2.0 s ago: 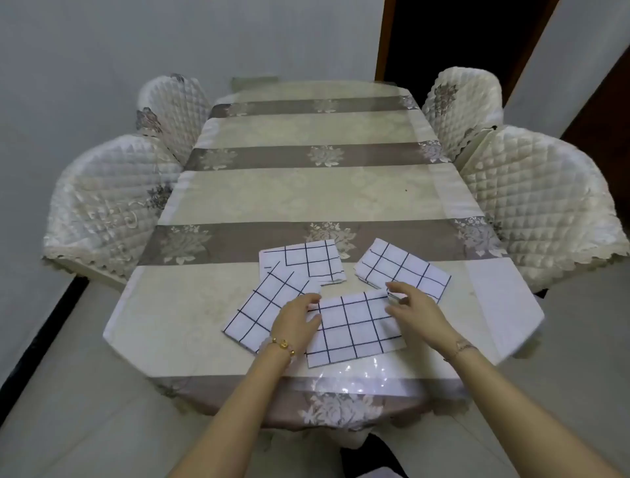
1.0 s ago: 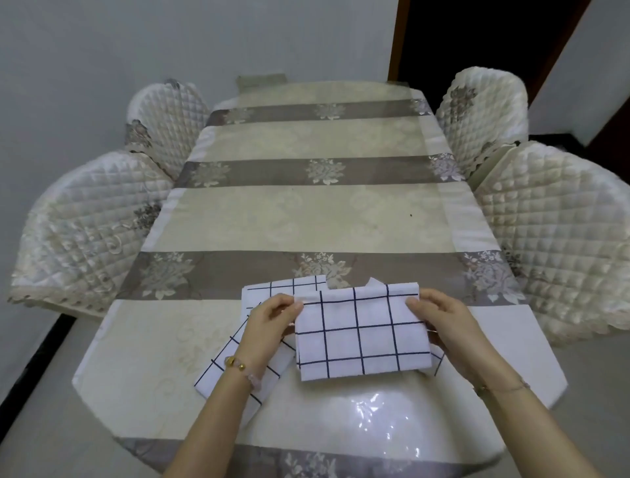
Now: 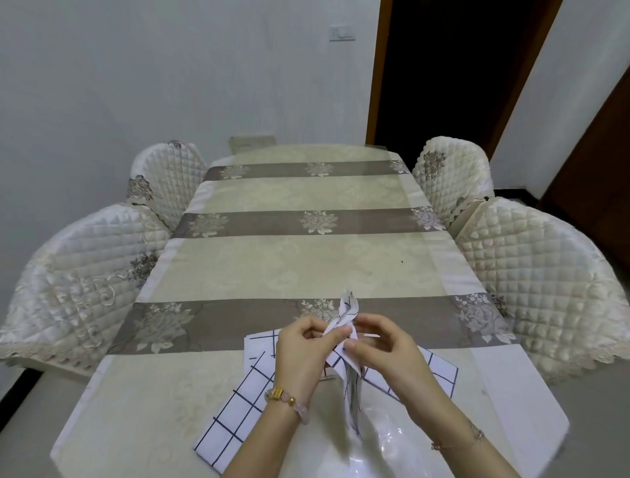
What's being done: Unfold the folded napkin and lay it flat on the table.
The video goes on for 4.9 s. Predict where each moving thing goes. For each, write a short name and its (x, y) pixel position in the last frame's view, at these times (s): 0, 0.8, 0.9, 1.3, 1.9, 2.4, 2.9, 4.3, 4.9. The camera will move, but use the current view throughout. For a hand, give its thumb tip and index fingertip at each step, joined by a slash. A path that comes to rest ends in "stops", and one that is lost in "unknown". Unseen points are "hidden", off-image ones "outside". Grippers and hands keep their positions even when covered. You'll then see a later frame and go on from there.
white grid-pattern napkin: (346, 355) (349, 324) (344, 319) (339, 309) (327, 346) (332, 359) (313, 367) (308, 383) (309, 347)
left hand: (350, 327)/(338, 336) (270, 294)/(276, 303) (268, 291)/(275, 301) (261, 282)/(268, 287) (242, 372)/(243, 373) (313, 359)/(300, 338) (351, 333)/(355, 351) (338, 348)/(348, 354) (208, 321)/(220, 314)
right hand: (345, 341)/(349, 318) (407, 290)/(402, 305) (405, 292)/(395, 303) (400, 291)/(393, 297) (416, 365)/(420, 354) (399, 364)/(398, 374) (358, 406)/(351, 390) (352, 333)/(336, 343) (417, 312)/(398, 307)

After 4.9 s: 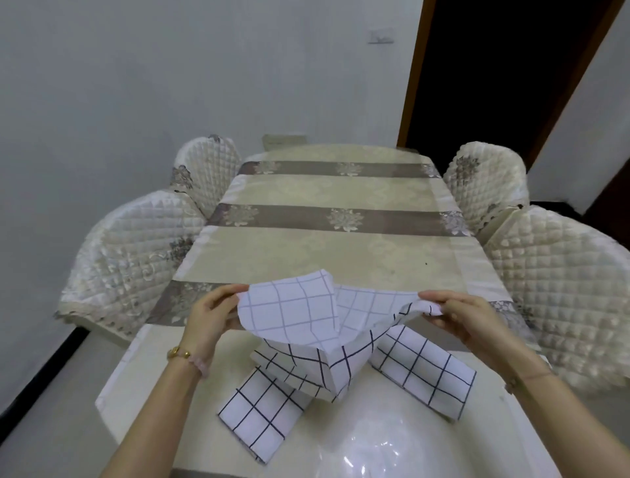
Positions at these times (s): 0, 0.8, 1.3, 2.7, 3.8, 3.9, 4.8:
white grid-pattern napkin: (330, 330) (337, 244) (340, 303) outside (156, 243) (176, 242) (227, 272)
left hand: (240, 296)/(251, 291) (168, 191)/(172, 193) (219, 257)/(222, 256) outside (151, 157)/(152, 164) (189, 158)/(184, 167) (262, 212)/(260, 217)
right hand: (437, 309)/(419, 301) (494, 198)/(484, 197) (463, 240)/(454, 245) outside (238, 257)/(241, 276) (248, 269)/(243, 289) (218, 336)/(217, 338)

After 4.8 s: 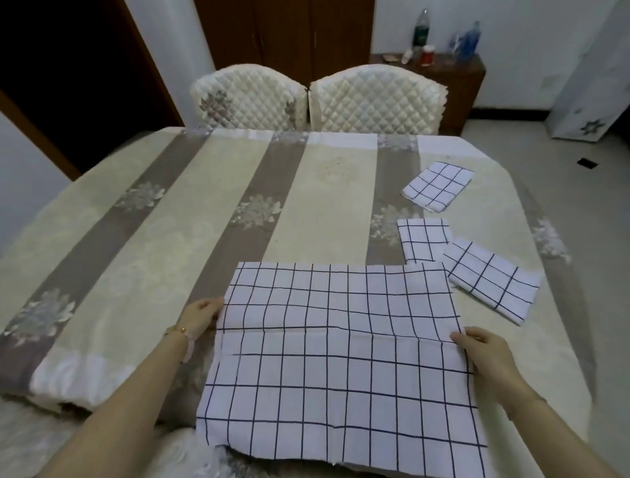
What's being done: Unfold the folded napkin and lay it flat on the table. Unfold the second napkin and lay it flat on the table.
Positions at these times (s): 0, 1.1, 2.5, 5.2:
white grid-pattern napkin: (343, 347) (335, 347) (334, 334) (334, 334)
left hand: (225, 298)/(229, 307) (228, 294)/(222, 288) (321, 336)/(315, 304) unknown
right hand: (450, 334)/(450, 338) (445, 318)/(451, 336) (339, 345)/(349, 313) unknown

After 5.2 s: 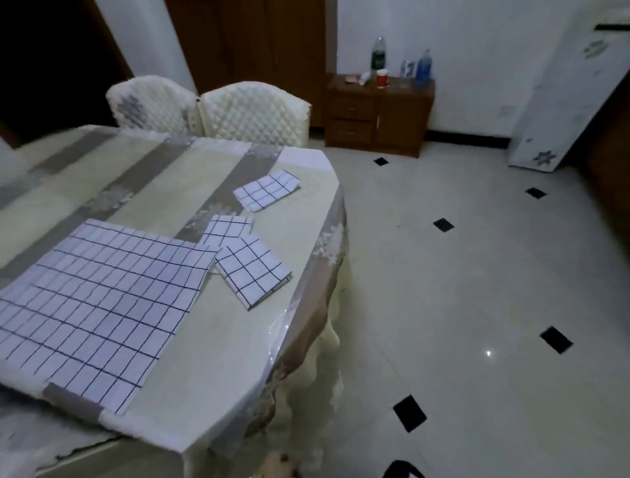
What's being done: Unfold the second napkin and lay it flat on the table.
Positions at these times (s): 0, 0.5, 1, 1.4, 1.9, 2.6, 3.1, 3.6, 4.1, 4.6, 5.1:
white grid-pattern napkin: (252, 270) (252, 270) (258, 264) (260, 231) (285, 210) (275, 214) (257, 219) (281, 225) (247, 230) (237, 220) (222, 208)

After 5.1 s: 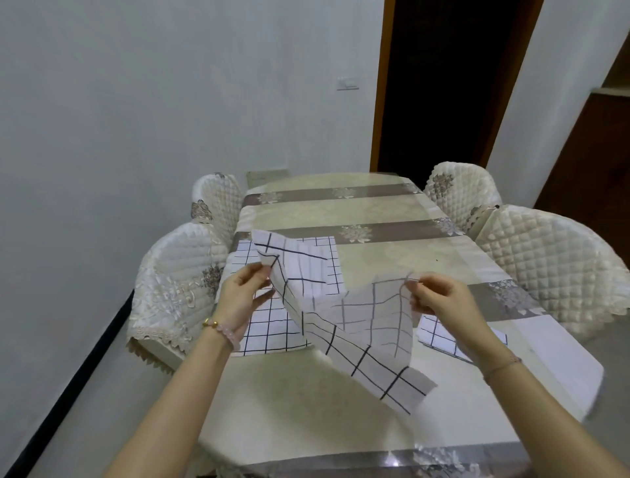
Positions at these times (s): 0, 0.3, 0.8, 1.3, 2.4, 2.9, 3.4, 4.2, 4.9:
white grid-pattern napkin: (340, 320) (345, 319) (371, 287) (364, 348) (354, 383) (379, 328) (358, 359) (367, 394) outside
left hand: (270, 269)/(274, 265) (270, 271)/(273, 273) (244, 256)/(248, 259) (236, 350)/(221, 342) (333, 377)/(326, 360) (257, 304)/(252, 292) (258, 274)/(254, 271) (275, 343)/(273, 350) (503, 390)/(506, 405)
right hand: (407, 283)/(404, 289) (427, 287)/(419, 291) (473, 272)/(468, 275) (472, 350)/(469, 351) (440, 385)/(442, 386) (518, 290)/(502, 287) (477, 290)/(471, 294) (480, 388)/(482, 400) outside

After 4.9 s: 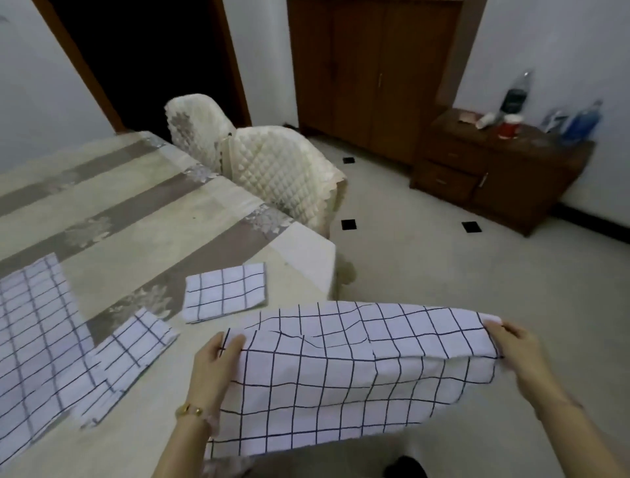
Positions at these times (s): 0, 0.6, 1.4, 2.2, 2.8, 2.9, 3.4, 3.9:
white grid-pattern napkin: (349, 370) (484, 265) (357, 109) (217, 137) (196, 213) (199, 217) (199, 217) (198, 207)
left hand: (243, 336)/(246, 350) (393, 227)/(397, 231) (312, 97)/(317, 100) (208, 166)/(210, 167) (228, 255)/(234, 281) (231, 259)/(237, 279) (265, 244)/(267, 254) (256, 237)/(245, 248)
right hand: (484, 320)/(477, 320) (555, 227)/(546, 229) (370, 85)/(369, 88) (162, 92)/(150, 89) (143, 183)/(143, 188) (143, 191)/(146, 194) (169, 188)/(163, 191) (163, 180)/(151, 182)

